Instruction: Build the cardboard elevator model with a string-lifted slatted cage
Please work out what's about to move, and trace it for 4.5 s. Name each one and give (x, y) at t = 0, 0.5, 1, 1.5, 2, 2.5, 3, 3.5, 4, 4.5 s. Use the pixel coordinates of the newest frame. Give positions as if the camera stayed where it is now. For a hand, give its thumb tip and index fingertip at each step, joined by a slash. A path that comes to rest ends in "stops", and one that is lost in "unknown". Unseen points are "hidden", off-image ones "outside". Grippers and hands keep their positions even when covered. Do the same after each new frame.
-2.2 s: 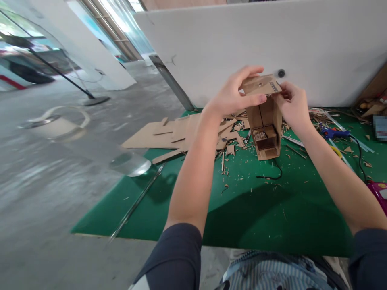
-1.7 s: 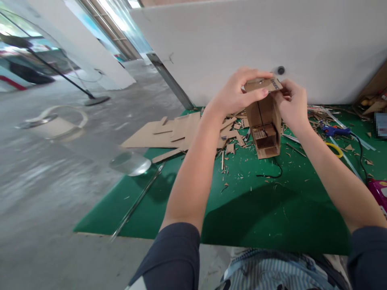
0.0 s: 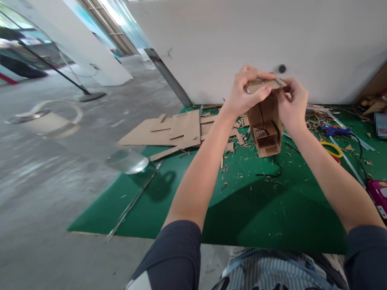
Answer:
cardboard roof panel with hole: (266, 85) (266, 86) (266, 84) (268, 85) (263, 81) (256, 83) (255, 87) (259, 86) (262, 85) (264, 88)
left hand: (272, 87)/(275, 79) (272, 91)/(273, 80) (271, 89)/(269, 82) (275, 95)/(266, 80) (251, 99)/(249, 105) (253, 99)/(251, 105) (257, 94)/(247, 108) (258, 98)/(250, 109) (236, 94)/(242, 108) (270, 78)/(272, 80)
right hand: (275, 83)/(270, 85) (271, 85)/(268, 83) (274, 83)/(270, 84) (275, 84)/(272, 86) (272, 94)/(282, 69) (262, 91)/(252, 90) (251, 95)/(249, 98) (270, 93)/(273, 82) (267, 90)/(272, 93) (272, 90)/(272, 94)

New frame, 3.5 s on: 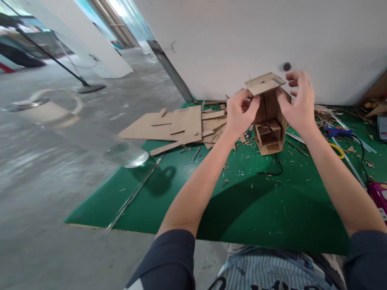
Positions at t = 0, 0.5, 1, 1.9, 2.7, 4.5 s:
cardboard roof panel with hole: (265, 83) (268, 83) (269, 86) (272, 89) (273, 95) (275, 95)
left hand: (263, 96)/(254, 106) (242, 90)/(247, 105) (276, 76)/(278, 78) (279, 83)/(283, 85) (276, 88)/(280, 88) (264, 95)/(261, 97)
right hand: (276, 91)/(279, 79) (272, 88)/(277, 91) (277, 88)/(277, 92) (282, 88)/(281, 94) (283, 94)/(286, 90) (270, 114)/(280, 95)

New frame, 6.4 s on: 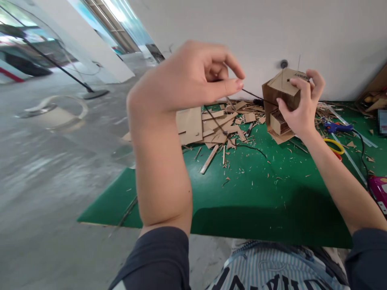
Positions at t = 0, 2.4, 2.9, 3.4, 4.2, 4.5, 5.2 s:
cardboard elevator shaft with cage: (282, 109) (276, 115) (275, 115) (270, 120) (267, 122) stops
cardboard roof panel with hole: (288, 81) (280, 90) (279, 90) (276, 90) (270, 92) stops
black string: (239, 90) (258, 193) stops
right hand: (281, 102)/(288, 84) (274, 108)/(280, 88) (275, 107)/(281, 88) (272, 109)/(279, 86) (274, 108)/(275, 81) (269, 110)/(271, 88) (281, 95)/(277, 86)

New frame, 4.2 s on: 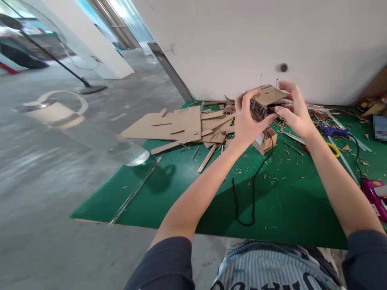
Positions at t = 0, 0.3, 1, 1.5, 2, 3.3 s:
right hand: (272, 110)/(274, 84) (267, 112)/(269, 91) (279, 98)/(275, 89) (278, 105)/(278, 93) (276, 105)/(282, 103) (287, 105)/(283, 108)

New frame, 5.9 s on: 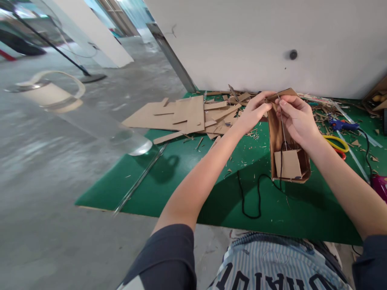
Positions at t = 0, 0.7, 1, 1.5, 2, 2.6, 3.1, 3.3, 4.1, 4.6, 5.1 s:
cardboard elevator shaft with cage: (288, 141) (286, 141) (285, 141) (287, 140) (281, 128) (272, 124) (273, 123) (274, 122) (266, 136) (263, 137) (264, 139)
cardboard roof panel with hole: (282, 94) (281, 94) (281, 94) (287, 95) (283, 87) (276, 95) (281, 99) (283, 100) (274, 105) (270, 106) (267, 101)
left hand: (270, 106)/(277, 96) (273, 98)/(278, 97) (277, 98)/(278, 98) (278, 100)/(278, 98) (273, 96)/(275, 76) (262, 95)/(274, 86) (266, 98)/(283, 79) (269, 100)/(284, 82) (255, 81)/(276, 95) (246, 77)/(280, 97) (237, 74)/(274, 89)
right hand: (279, 99)/(283, 101) (274, 103)/(276, 102) (276, 104)/(273, 103) (302, 93)/(304, 84) (292, 102)/(293, 82) (284, 103)/(284, 84) (291, 87)/(291, 87) (289, 80)/(291, 87) (290, 97)/(290, 87) (293, 100)/(292, 94) (293, 97)/(295, 103)

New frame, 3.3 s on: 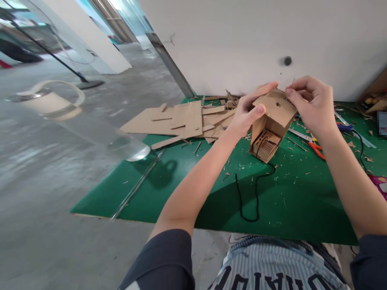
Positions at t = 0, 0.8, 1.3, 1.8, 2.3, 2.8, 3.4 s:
cardboard elevator shaft with cage: (270, 126) (262, 139) (260, 140) (260, 142) (262, 141) (263, 138) (264, 135)
cardboard roof panel with hole: (277, 106) (269, 110) (265, 111) (262, 106) (262, 103) (263, 101) (265, 98)
left hand: (263, 106)/(278, 89) (250, 88)/(271, 100) (241, 85)/(275, 102) (233, 81)/(269, 95) (234, 84)/(261, 94) unknown
right hand: (282, 87)/(285, 93) (283, 103)/(283, 93) (286, 106)/(285, 100) (287, 102)/(289, 108) (285, 99)/(292, 110) (289, 100)/(287, 91) (277, 106)/(274, 90)

